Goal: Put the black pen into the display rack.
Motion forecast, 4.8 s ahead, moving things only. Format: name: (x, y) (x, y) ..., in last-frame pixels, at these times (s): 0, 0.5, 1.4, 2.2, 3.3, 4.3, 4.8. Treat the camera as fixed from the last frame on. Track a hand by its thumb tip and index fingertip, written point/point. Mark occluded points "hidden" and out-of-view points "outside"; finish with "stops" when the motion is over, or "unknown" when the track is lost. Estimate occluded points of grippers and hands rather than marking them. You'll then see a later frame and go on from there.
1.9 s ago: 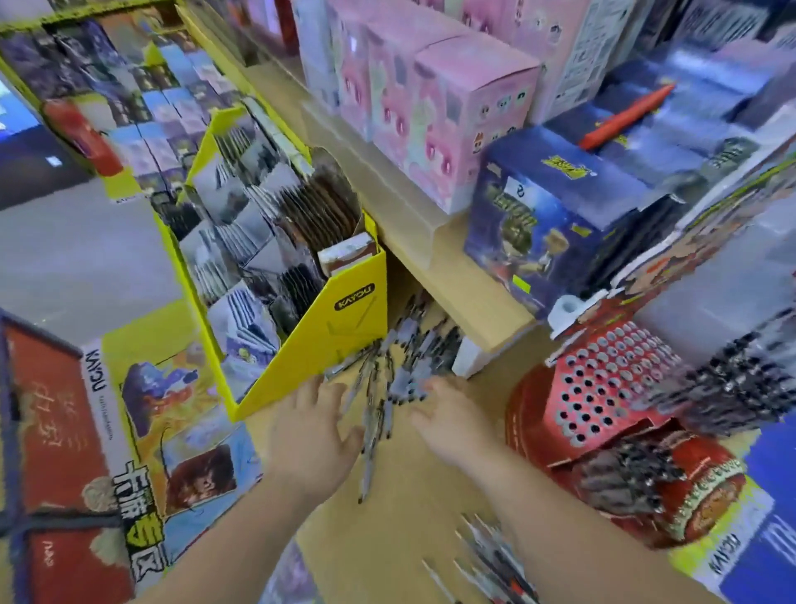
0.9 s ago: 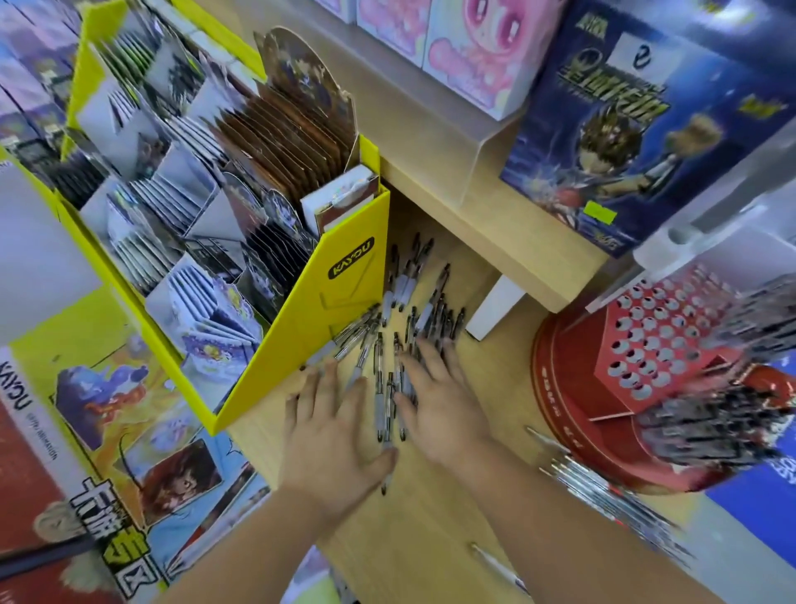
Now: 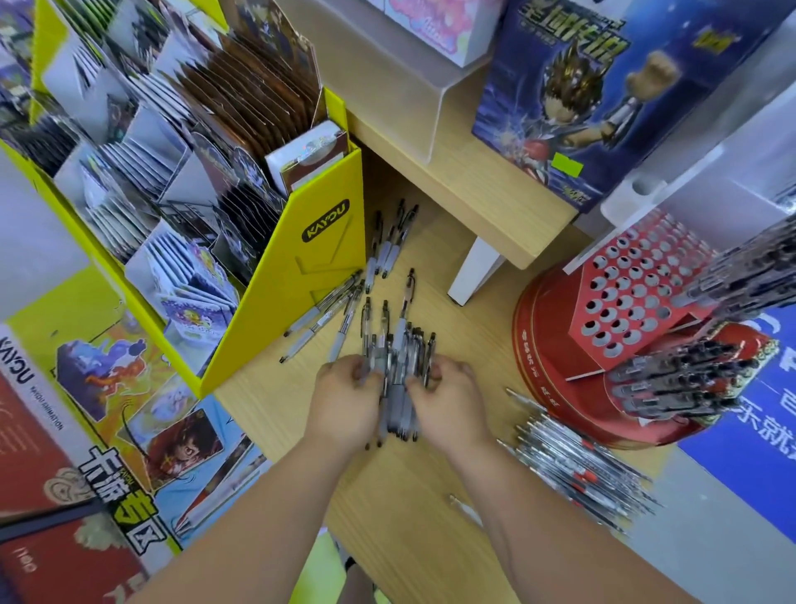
bunch of black pens: (398, 377) (396, 380) (392, 390) (383, 401) (376, 422) (410, 446) (470, 447)
black pen: hidden hidden hidden hidden (405, 419) (453, 445) (568, 448)
left hand: (376, 374)/(372, 386) (388, 385)/(386, 389) (390, 387)/(393, 390) (379, 395)/(387, 388) (395, 416)/(397, 421) (430, 464)/(433, 445) (525, 457)/(490, 441)
right hand: (411, 375)/(424, 363) (413, 393)/(410, 364) (399, 395)/(406, 382) (400, 398)/(390, 400) (397, 410)/(395, 412) (452, 439)/(440, 443) (556, 450)/(560, 453)

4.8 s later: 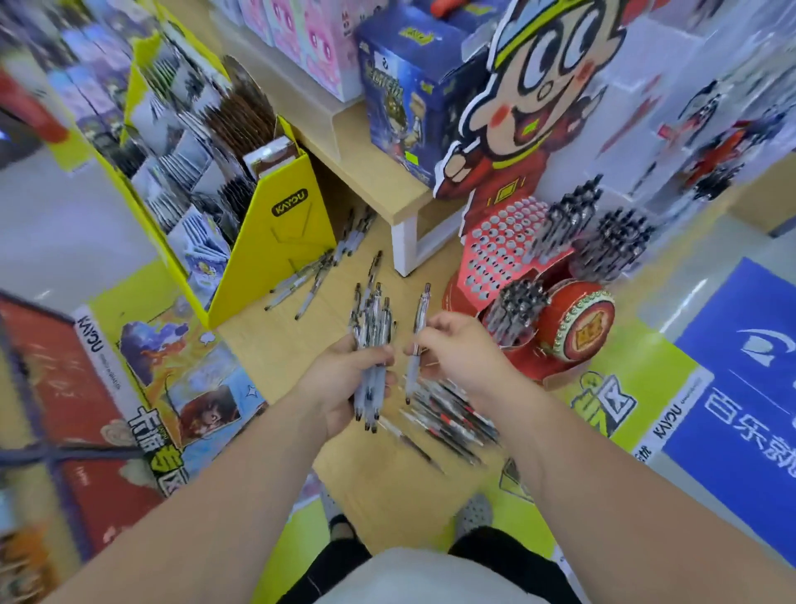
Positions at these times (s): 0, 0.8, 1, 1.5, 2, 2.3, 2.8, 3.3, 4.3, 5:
bunch of black pens: (371, 355) (456, 351) (459, 322) (484, 286) (496, 280) (493, 275) (494, 278) (504, 266) (519, 254) (523, 241)
black pen: (418, 341) (526, 309) (569, 258) (592, 120) (557, 188) (548, 203) (545, 213) (545, 216) hidden hidden
black pen: hidden hidden hidden hidden hidden hidden hidden hidden (581, 125) (564, 180)
left hand: (394, 351)/(383, 349) (498, 361)/(470, 332) (503, 321)/(445, 298) (485, 253)/(488, 267) (491, 252)/(505, 254) (491, 245)/(504, 252) (494, 247)/(495, 257) (507, 236)/(503, 243) (526, 222)/(513, 228) (535, 212)/(520, 221)
right hand: (410, 343)/(411, 344) (545, 263)/(537, 264) (594, 216)/(588, 208) (603, 84)/(599, 76) (551, 166)/(547, 154) (541, 193)/(537, 182) (531, 201)/(545, 193) (533, 208)/(545, 200) (596, 61)/(592, 48) (560, 162)/(564, 149)

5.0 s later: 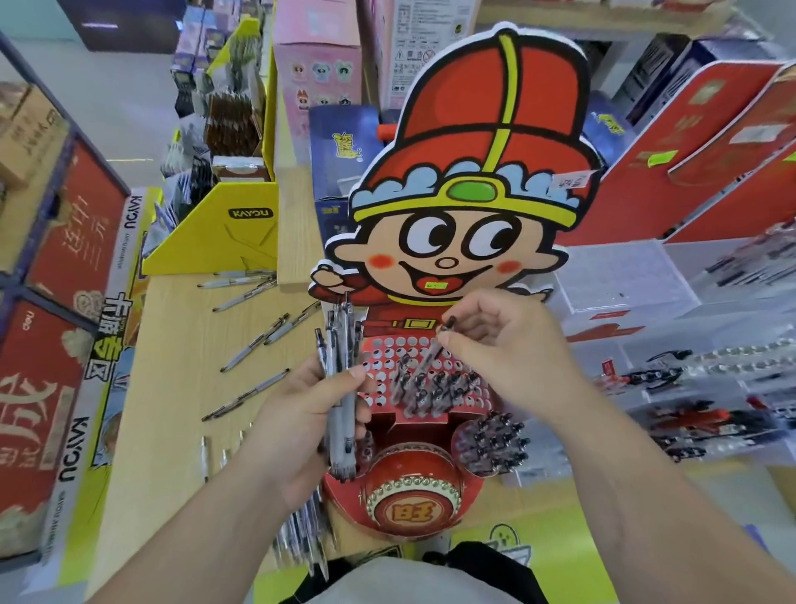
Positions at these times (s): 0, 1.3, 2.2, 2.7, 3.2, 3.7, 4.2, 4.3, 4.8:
bunch of black pens: (341, 390) (351, 413) (355, 402) (356, 402) (354, 403) (351, 409) (359, 419) (365, 422) (385, 420)
black pen: hidden (377, 375) (479, 334) (448, 356) (440, 367) (432, 377) (431, 381) hidden hidden
left hand: (368, 370)/(364, 367) (397, 406)/(385, 379) (386, 377)/(373, 371) (383, 375)/(370, 372) (381, 379)/(370, 374) (378, 386)/(372, 379) (384, 392)/(380, 388) (391, 395)/(387, 395) (418, 397)/(424, 391)
right hand: (440, 338)/(444, 328) (398, 329)/(401, 330) (496, 313)/(499, 295) (454, 337)/(454, 325) (439, 353)/(440, 345) (439, 360)/(431, 350) (440, 359)/(427, 342) (438, 335)/(431, 328) (425, 359)/(436, 367)

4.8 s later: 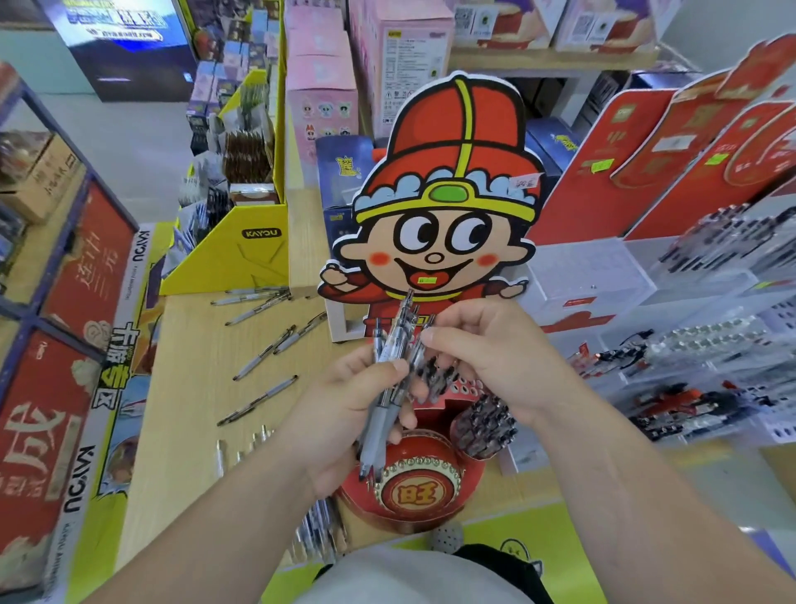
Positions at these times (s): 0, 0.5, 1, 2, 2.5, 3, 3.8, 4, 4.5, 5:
bunch of black pens: (387, 386) (375, 381) (386, 383) (381, 382) (382, 377) (385, 379) (450, 382) (434, 378) (398, 377) (387, 382)
black pen: (409, 371) (448, 347) (473, 336) (446, 363) (446, 363) (445, 364) hidden hidden hidden hidden
black pen: hidden hidden hidden hidden hidden hidden (472, 382) (490, 359) (498, 336) (482, 349)
left hand: (414, 365)/(419, 362) (395, 359)/(401, 361) (406, 364)/(392, 368) (399, 362)/(389, 365) (396, 361)/(394, 365) (401, 361)/(398, 363) (476, 362)/(474, 362) (445, 360)/(452, 365) (406, 354)/(406, 359) (396, 362)/(392, 366)
right hand: (419, 334)/(429, 341) (486, 295)/(487, 298) (480, 309)/(487, 307) (439, 340)/(450, 339) (437, 347)/(451, 346) (439, 350)/(441, 345) (482, 337)/(481, 345) (521, 306)/(520, 314) (509, 299)/(518, 311) (484, 320)/(500, 330)

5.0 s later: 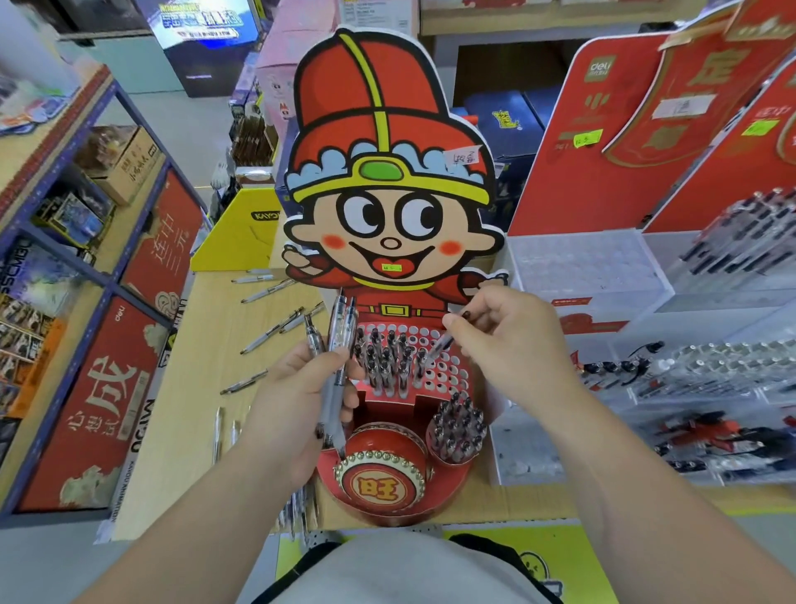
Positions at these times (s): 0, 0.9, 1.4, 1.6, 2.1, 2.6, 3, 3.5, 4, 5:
bunch of black pens: (335, 370) (332, 372) (340, 372) (342, 370) (343, 372) (357, 379) (373, 385) (363, 372) (301, 360) (287, 356)
black pen: (442, 345) (428, 353) (426, 359) (423, 358) (422, 360) (417, 360) hidden hidden hidden hidden
black pen: hidden hidden hidden hidden hidden hidden hidden (396, 355) (399, 281) (353, 338)
left hand: (346, 350)/(343, 354) (344, 352)/(341, 356) (350, 353)/(347, 359) (353, 353)/(351, 358) (355, 355)/(350, 361) (369, 364)/(371, 367) (387, 369)/(395, 368) (386, 367)/(386, 371) (320, 343)/(327, 337) (305, 345)/(304, 350)
right hand: (447, 314)/(463, 327) (444, 351)/(427, 336) (436, 336)/(440, 338) (422, 340)/(430, 338) (427, 343)/(419, 340) (419, 343)/(411, 339) (439, 313)/(422, 302) (432, 290)/(431, 296) (449, 252)/(442, 245) (356, 316)/(355, 315)

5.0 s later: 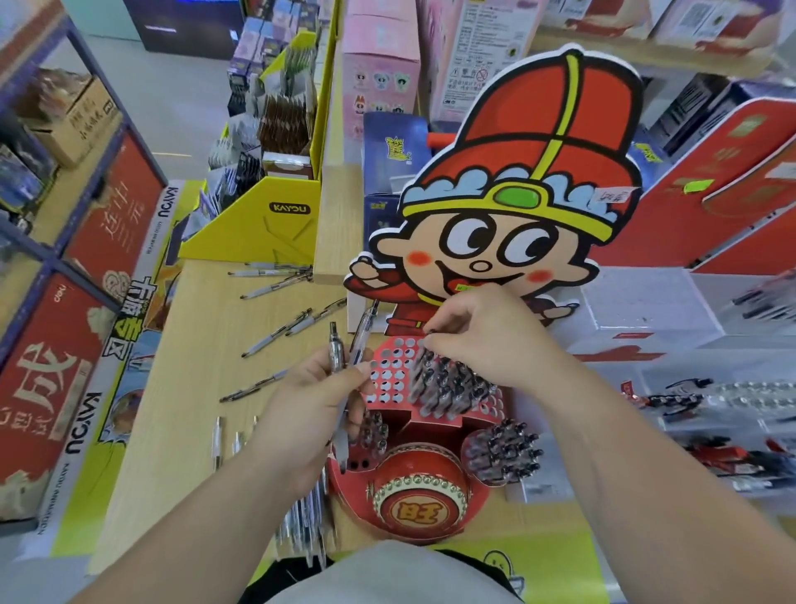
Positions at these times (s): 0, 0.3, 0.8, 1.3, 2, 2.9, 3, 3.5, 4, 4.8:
black pen: hidden hidden hidden (429, 378) (515, 298) (446, 365) (444, 366) (436, 368) hidden hidden
black pen: hidden hidden hidden (393, 398) (379, 366) (401, 356) (400, 356) (402, 352) (423, 350) (539, 303)
left hand: (366, 365)/(366, 371) (368, 367)/(372, 369) (374, 367)/(379, 376) (426, 381)/(430, 370) (400, 341)/(406, 339) (421, 344)/(431, 340) (420, 346)/(430, 340) (427, 344)/(437, 342) (419, 328)/(458, 341) (463, 325)/(472, 306)
right hand: (422, 337)/(423, 336) (417, 343)/(417, 343) (421, 343)/(419, 340) (454, 316)/(458, 322) (546, 270)/(553, 256) (440, 342)/(451, 340) (437, 345)/(453, 345) (435, 343)/(443, 345) (472, 305)/(471, 320) (592, 277)/(601, 258)

